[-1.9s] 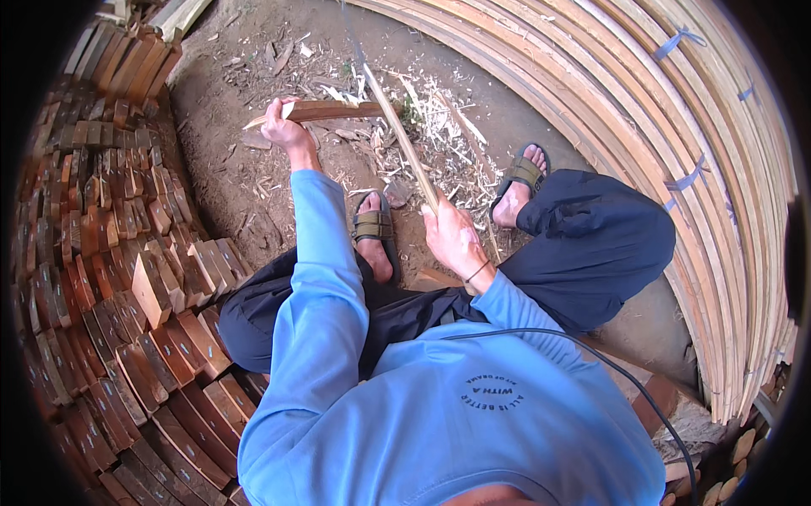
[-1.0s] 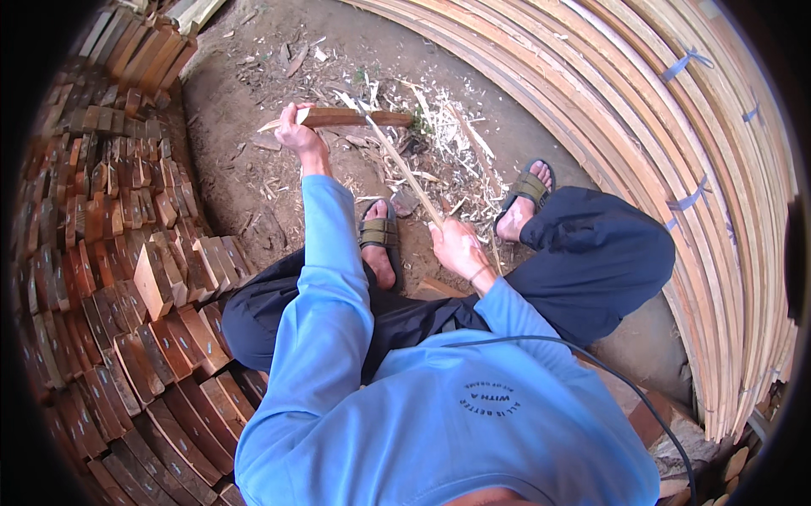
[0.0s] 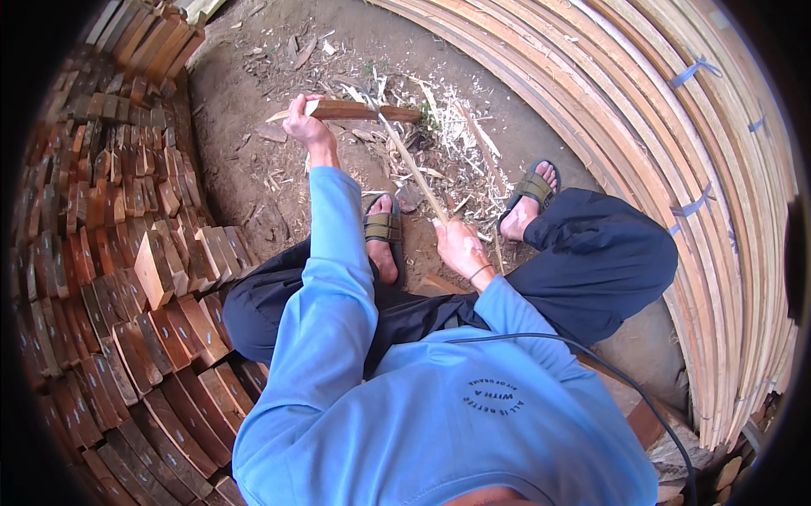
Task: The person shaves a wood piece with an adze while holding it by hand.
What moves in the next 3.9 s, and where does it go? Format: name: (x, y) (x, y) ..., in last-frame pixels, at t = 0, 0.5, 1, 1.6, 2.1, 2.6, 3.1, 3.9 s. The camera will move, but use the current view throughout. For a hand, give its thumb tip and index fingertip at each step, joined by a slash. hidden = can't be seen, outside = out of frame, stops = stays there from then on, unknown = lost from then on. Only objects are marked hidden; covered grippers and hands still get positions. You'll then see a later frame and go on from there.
long wooden-handled blade (adze): (418, 177) (439, 144) (414, 148) (412, 149) (415, 182) (414, 152) (408, 150) (417, 183)

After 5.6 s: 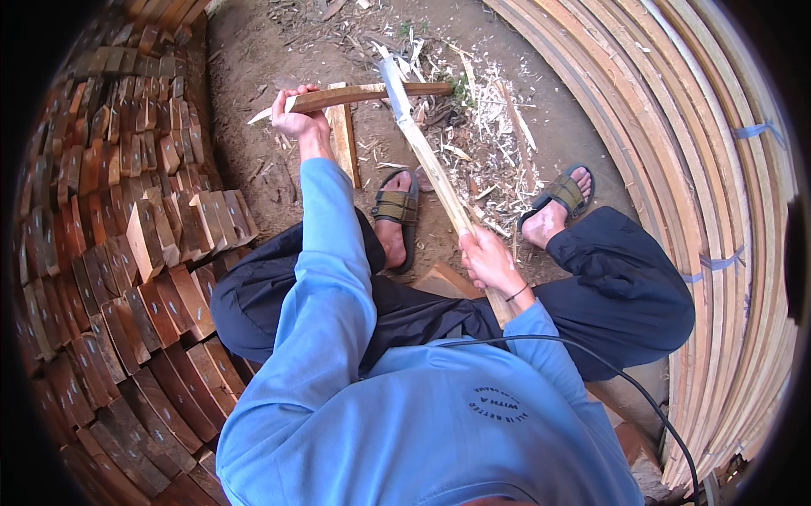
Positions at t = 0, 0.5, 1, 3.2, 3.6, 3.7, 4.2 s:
long wooden-handled blade (adze): (444, 187) (446, 177) (470, 161) (509, 52) (493, 51) (489, 60) (481, 57)
curved brown wood piece with pointed end: (355, 92) (356, 88) (357, 84) (465, 84) (433, 84) (427, 82) (441, 105)
left hand: (278, 96)/(289, 96) (286, 83)/(297, 83) (294, 75)/(306, 75) (489, 82)/(481, 58) unknown
right hand: (463, 233)/(465, 249) (464, 214)/(460, 233) (476, 213)/(478, 217) (479, 56)/(486, 60) (461, 65)/(473, 65) (459, 66)/(470, 66) (449, 76)/(461, 77)

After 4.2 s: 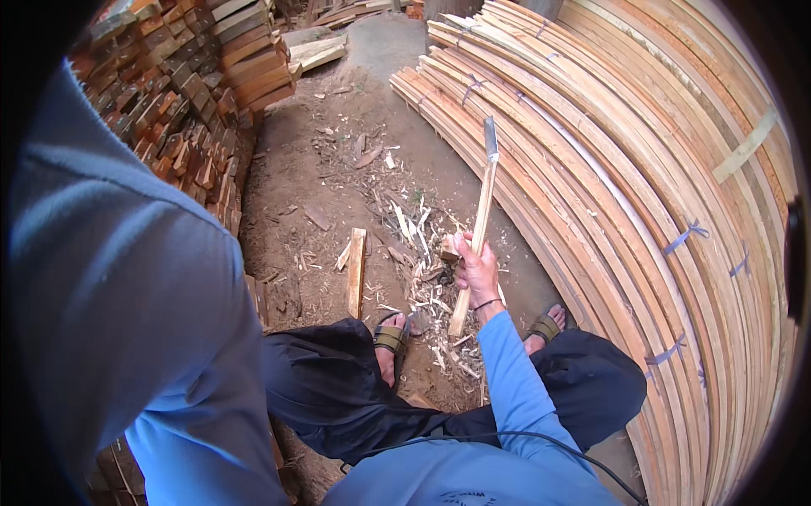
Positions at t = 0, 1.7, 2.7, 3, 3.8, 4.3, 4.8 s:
long wooden-handled blade (adze): (480, 225) (465, 231) (496, 277) (475, 322) (469, 308) (478, 298) (460, 313)
curved brown wood piece with pointed end: (449, 257) (434, 238) (439, 229) (429, 225) (424, 228) (402, 223) (397, 222)
left hand: (418, 116)/(436, 90) (217, 92)/(232, 59) (428, 195)/(436, 204) (411, 197)/(420, 205) (407, 199)/(415, 206) (371, 192)/(384, 200) (366, 196)/(381, 200)
right hand: (459, 237)/(464, 239) (443, 230)/(450, 234) (493, 301)/(483, 307) (476, 348)/(470, 358) (477, 337)/(468, 354) (482, 330)/(476, 348) (468, 341)/(463, 360)

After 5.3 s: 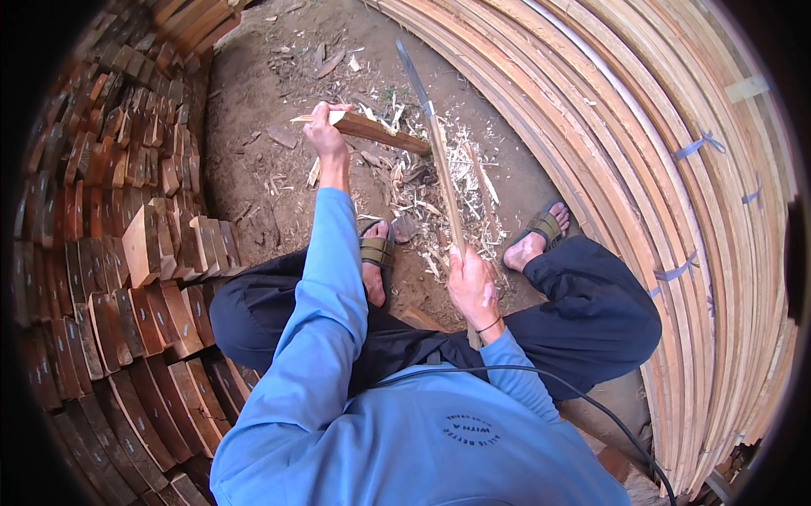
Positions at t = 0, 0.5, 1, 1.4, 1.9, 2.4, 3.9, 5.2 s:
long wooden-handled blade (adze): (447, 192) (424, 210) (426, 202) (455, 195) (440, 171) (434, 209) (426, 193) (445, 207)
left hand: (320, 105)/(338, 109) (314, 110)/(331, 112) (315, 105)/(334, 108) (329, 93)/(346, 94) (322, 98)/(341, 100) (333, 95)/(353, 98) (304, 112)/(318, 113) (344, 99)/(362, 109)
right hand: (452, 256)/(454, 265) (445, 260)/(451, 267) (446, 253)/(451, 268) (466, 229)/(456, 252) (443, 228)/(446, 234) (438, 235)/(433, 252) (437, 231)/(440, 243) (450, 227)/(449, 249)

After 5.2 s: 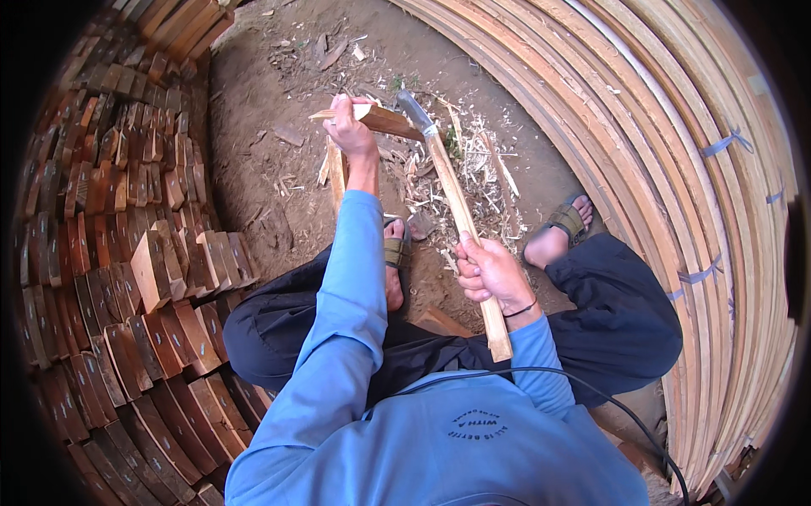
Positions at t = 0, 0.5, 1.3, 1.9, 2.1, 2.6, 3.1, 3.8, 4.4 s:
long wooden-handled blade (adze): (461, 213) (478, 203) (508, 186) (443, 217) (451, 200) (442, 201) (450, 185) (454, 176) (445, 196)
left hand: (345, 98)/(366, 107) (363, 94)/(384, 104) (324, 113)/(343, 114) (322, 115)/(340, 115) (321, 115)/(339, 115) (320, 111)/(347, 112) stops

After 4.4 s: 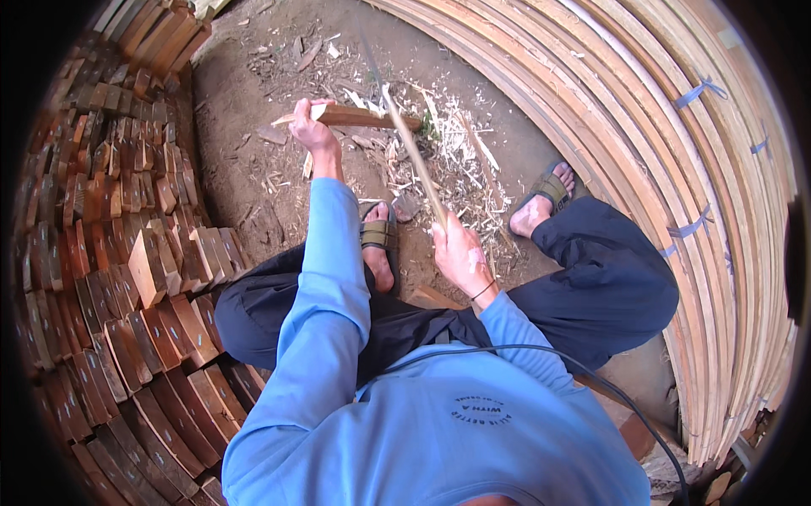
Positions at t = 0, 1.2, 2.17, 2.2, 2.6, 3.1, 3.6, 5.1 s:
long wooden-handled blade (adze): (421, 171) (430, 165) (436, 202) (435, 201) (450, 192) (464, 188) (425, 166) (461, 136)
curved brown wood piece with pointed end: (355, 116) (347, 118) (349, 113) (349, 113) (363, 108) (370, 111) (358, 116) (350, 121)
left hand: (300, 102)/(319, 101) (292, 109)/(309, 106) (303, 101)/(321, 100) (305, 99)/(324, 99) (331, 90)/(350, 96) (341, 95)/(356, 104) (311, 102)/(329, 102) (301, 111)/(316, 112)
right hand: (435, 232)/(443, 232) (446, 226)/(452, 227) (439, 229)/(442, 242) (441, 227)/(445, 241) (459, 220)/(459, 233) (480, 215)/(479, 235) (439, 207)/(447, 217) (463, 187)/(458, 211)

